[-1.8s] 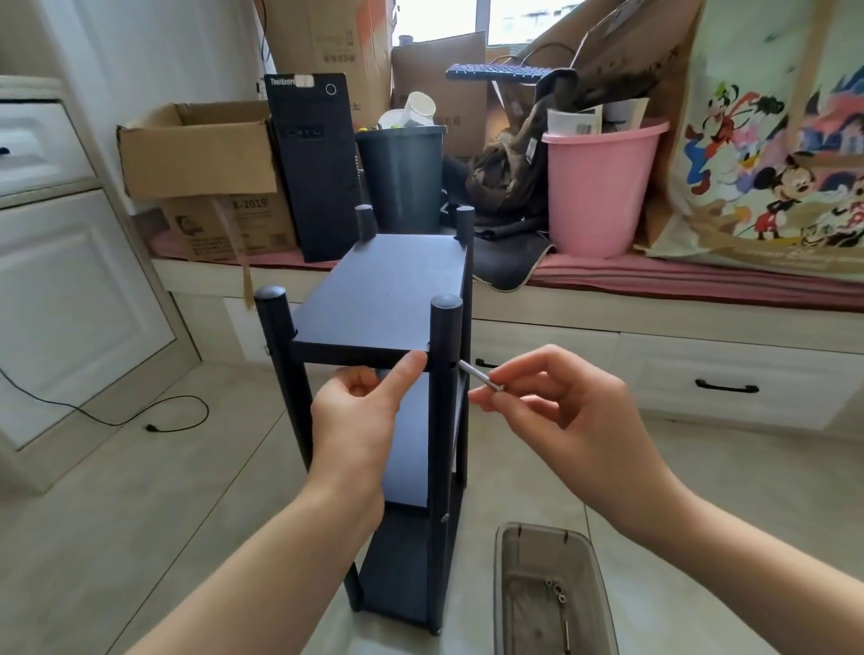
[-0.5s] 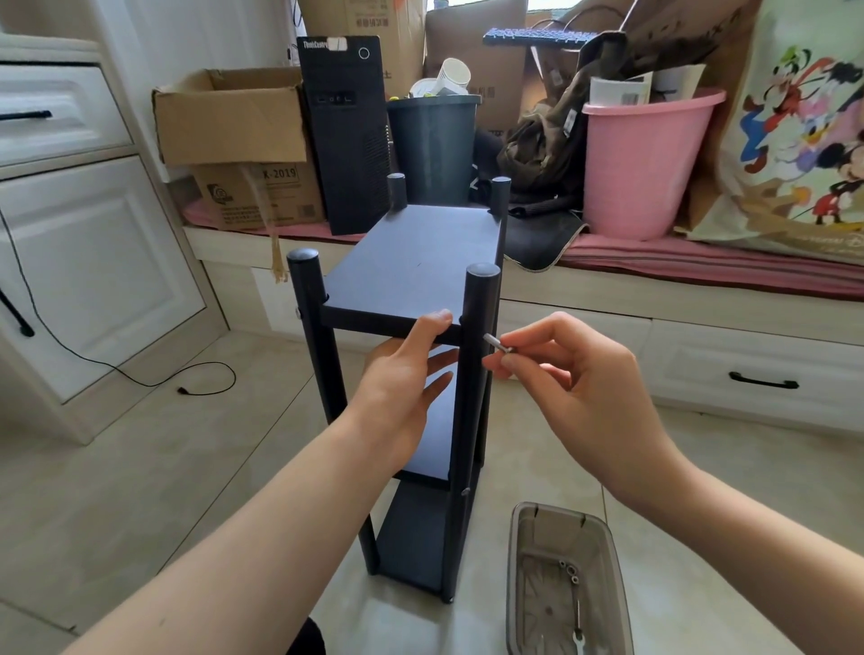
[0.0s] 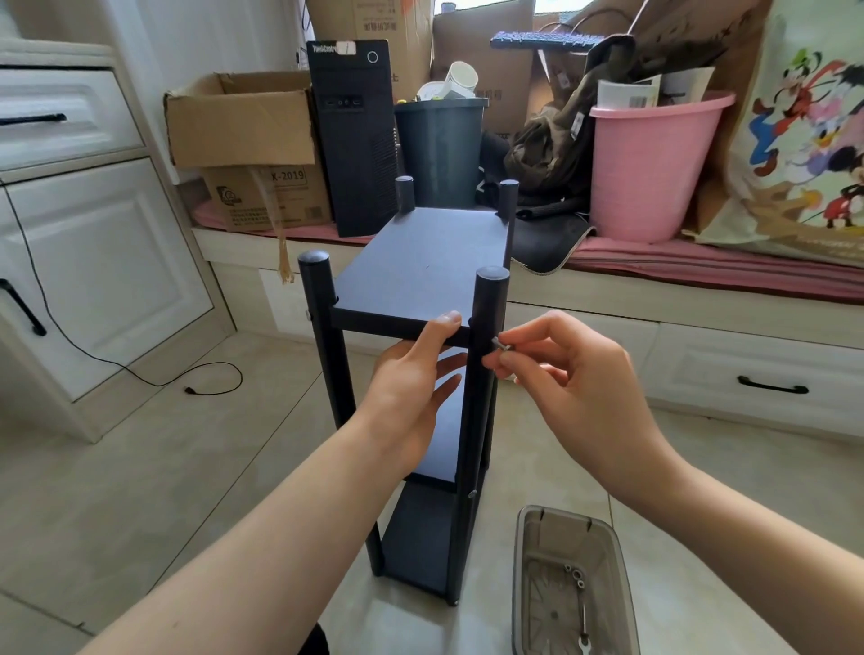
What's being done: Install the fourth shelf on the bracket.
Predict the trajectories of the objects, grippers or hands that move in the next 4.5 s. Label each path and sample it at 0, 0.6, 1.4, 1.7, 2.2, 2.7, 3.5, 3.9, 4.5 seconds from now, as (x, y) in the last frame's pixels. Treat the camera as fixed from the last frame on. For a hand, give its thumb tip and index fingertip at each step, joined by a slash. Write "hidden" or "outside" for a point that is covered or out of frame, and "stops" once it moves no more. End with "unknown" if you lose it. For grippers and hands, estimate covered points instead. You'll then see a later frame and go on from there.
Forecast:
black three-tier shelf rack: (425, 385) (425, 386) (424, 387) (424, 388) (424, 386) (423, 388) (428, 388) (431, 390) (447, 396)
left hand: (450, 316)/(469, 328) (447, 314)/(465, 326) (449, 311)/(469, 325) (450, 312)/(470, 324) (449, 307)/(465, 320) (448, 309)/(463, 326) (503, 334)/(478, 296) (502, 332)/(472, 288) (498, 331)/(466, 299)
right hand: (499, 355)/(504, 347) (499, 351)/(500, 344) (492, 348)/(506, 343) (494, 347)/(503, 344) (489, 346)/(502, 343) (483, 344)/(477, 292) (498, 281)/(492, 264) (487, 303)/(462, 311) (566, 471)/(562, 487)

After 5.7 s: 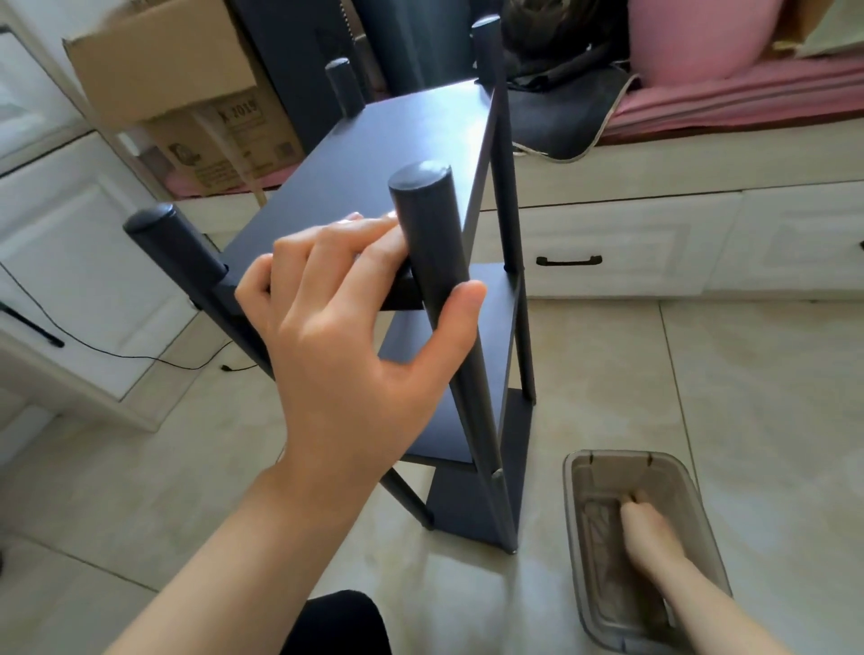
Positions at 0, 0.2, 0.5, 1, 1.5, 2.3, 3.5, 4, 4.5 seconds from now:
black three-tier shelf rack: (425, 338) (429, 334) (431, 340) (436, 359) (384, 384) (247, 370) (318, 439) (329, 440) (327, 437)
small silver nut: hidden hidden hidden hidden hidden hidden hidden (337, 469) (283, 498)
left hand: (459, 262)/(418, 250) (464, 261)/(426, 244) (469, 258)/(434, 241) (507, 261)/(456, 234) (496, 251)/(450, 214) (86, 264)/(115, 289) (226, 554)/(237, 534) (258, 579)/(263, 556) (255, 571)/(230, 517)
right hand: (634, 504)/(627, 503) (624, 506)/(613, 517) (621, 516)/(609, 532) (595, 459)/(594, 453) (526, 357)/(511, 355) (293, 345)/(284, 348) (330, 450)/(328, 456) (337, 461)/(335, 468) (281, 502)/(279, 499)

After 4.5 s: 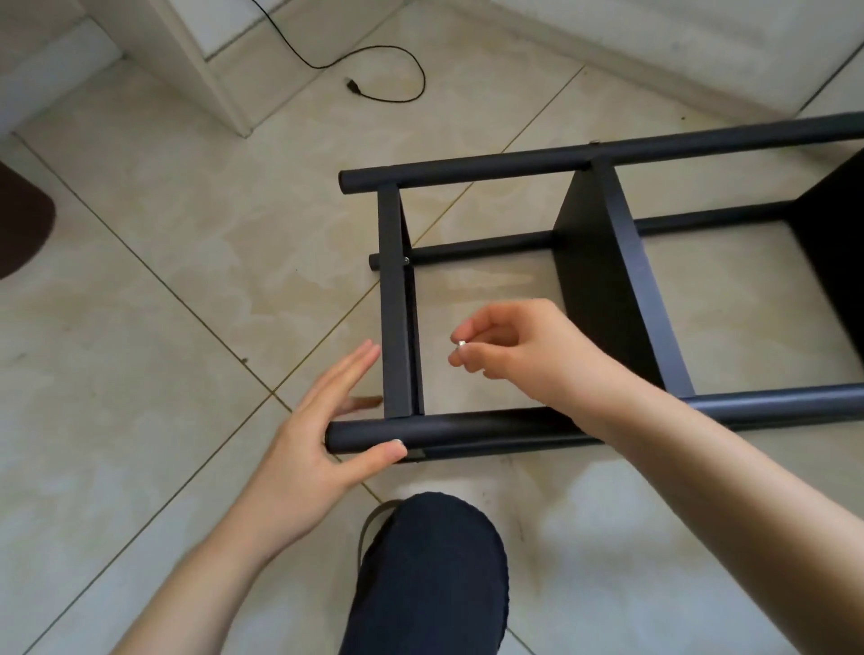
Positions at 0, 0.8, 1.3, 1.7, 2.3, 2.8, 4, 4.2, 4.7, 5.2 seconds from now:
left hand: (403, 449)/(377, 340) (408, 445)/(402, 374) stops
right hand: (456, 350)/(451, 342) (406, 409)/(403, 413) (405, 417)/(402, 425) (407, 418)/(403, 427) (401, 420)/(403, 433) (395, 425)/(403, 436) (405, 423)/(417, 433) (400, 425)/(404, 433) (406, 423)/(416, 430) (404, 426)/(407, 435)

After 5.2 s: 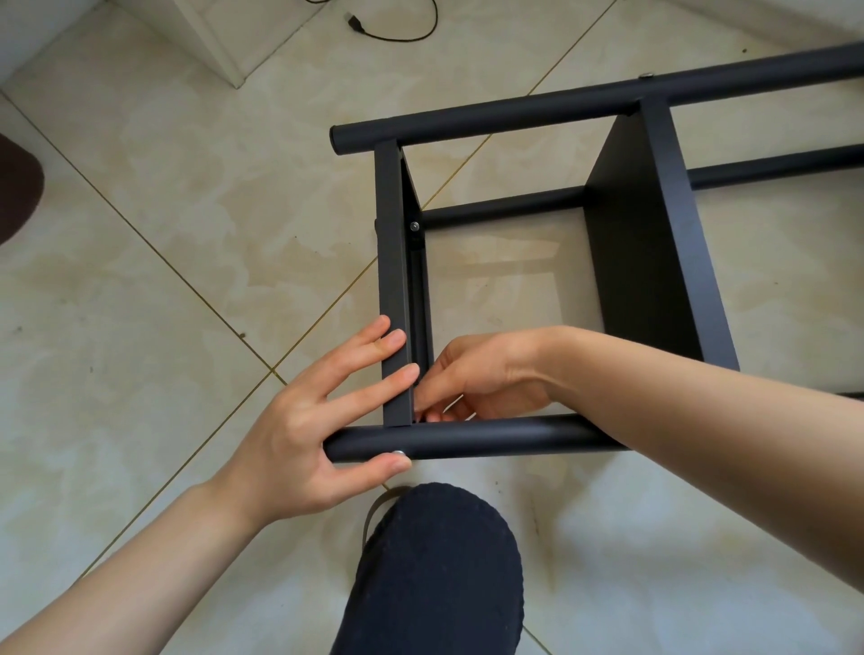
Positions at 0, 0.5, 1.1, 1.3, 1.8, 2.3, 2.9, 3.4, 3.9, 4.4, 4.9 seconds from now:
black three-tier shelf rack: (657, 253) (656, 252) (654, 252) (656, 252) (663, 264) (680, 271) (702, 271) outside hidden hidden hidden
left hand: (414, 437)/(406, 360) (413, 435)/(407, 359) (414, 438)/(408, 361) (413, 438)/(408, 360) (409, 463)/(408, 374) (407, 453)/(346, 351) (411, 411)/(412, 381) (445, 336)/(422, 315) unknown
right hand: (408, 414)/(411, 424) (404, 415)/(407, 424) (405, 413)/(405, 425) (407, 414)/(411, 431) (451, 424)/(443, 429) (475, 434)/(459, 396) (493, 402)/(472, 390) (626, 367)/(602, 344) unknown

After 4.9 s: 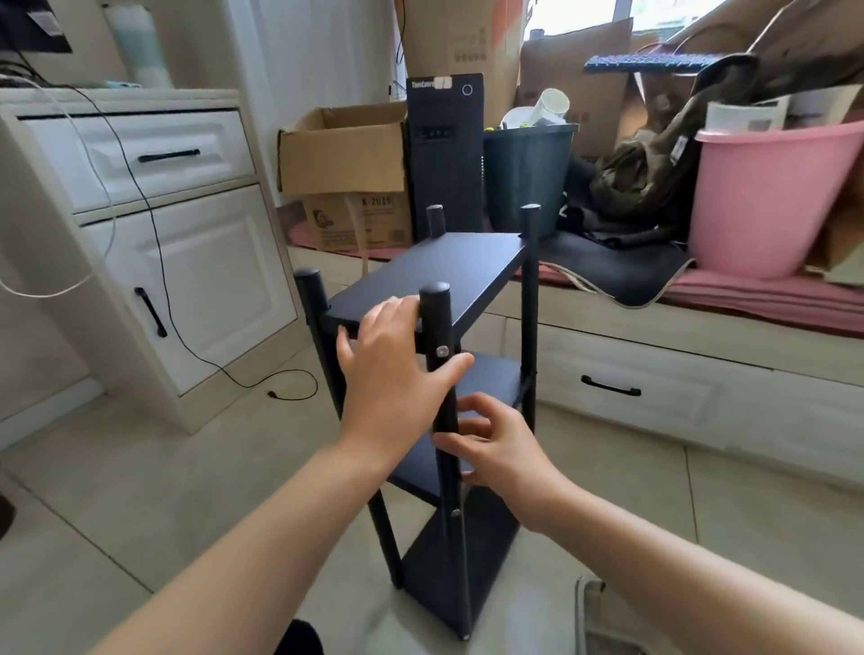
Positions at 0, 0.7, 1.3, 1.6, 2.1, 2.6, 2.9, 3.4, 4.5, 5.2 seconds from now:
black three-tier shelf rack: (445, 419) (436, 421) (438, 428) (434, 422) (431, 440) (441, 457) (442, 460) (438, 452) (504, 454) (517, 439)
left hand: (474, 348)/(441, 313) (408, 384)/(405, 336) (347, 384)/(354, 322) (323, 354)/(293, 276) (336, 344)/(329, 256) (498, 355)/(516, 313) (502, 359)/(511, 327) (503, 377)/(515, 324) (640, 403)/(590, 343) (636, 395)/(585, 345)
right hand: (432, 433)/(437, 413) (509, 373)/(524, 368) (562, 340)/(564, 328) (547, 356)/(557, 348) (525, 407)/(532, 404) (512, 439)/(524, 436) (516, 437)/(527, 437) (523, 416)/(531, 417) (646, 546)/(642, 531) outside

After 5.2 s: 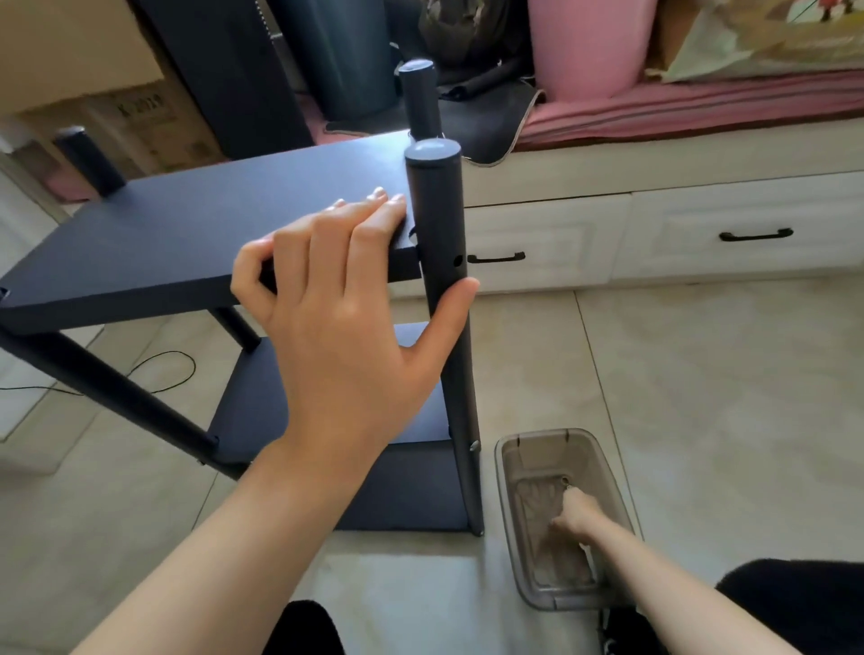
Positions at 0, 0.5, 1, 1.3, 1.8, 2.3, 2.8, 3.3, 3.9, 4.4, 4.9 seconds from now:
black three-tier shelf rack: (324, 371) (334, 362) (331, 366) (333, 364) (301, 395) (282, 411) (261, 405) (269, 407) (285, 406) stops
silver bolt: hidden hidden hidden hidden (526, 482) (535, 349) (483, 247) (465, 270) (491, 271) (482, 274) (477, 273)
left hand: (456, 261)/(385, 213) (456, 260)/(390, 215) (459, 261)/(391, 215) (458, 262)/(390, 216) (459, 274)/(393, 212) (425, 310)/(395, 229) (408, 272)/(424, 338) (368, 223)/(403, 244) (403, 241)/(430, 244) (398, 242)/(428, 246) (397, 238)/(420, 243)
right hand: (557, 519)/(564, 513) (566, 511)/(557, 498) (576, 508)/(570, 503) (571, 510)/(560, 497) (528, 465)/(539, 476) (527, 331)/(502, 336) (489, 241)/(504, 263) (501, 278)/(467, 267) (510, 300)/(513, 284) (490, 307)/(499, 288) (482, 306)/(488, 286)

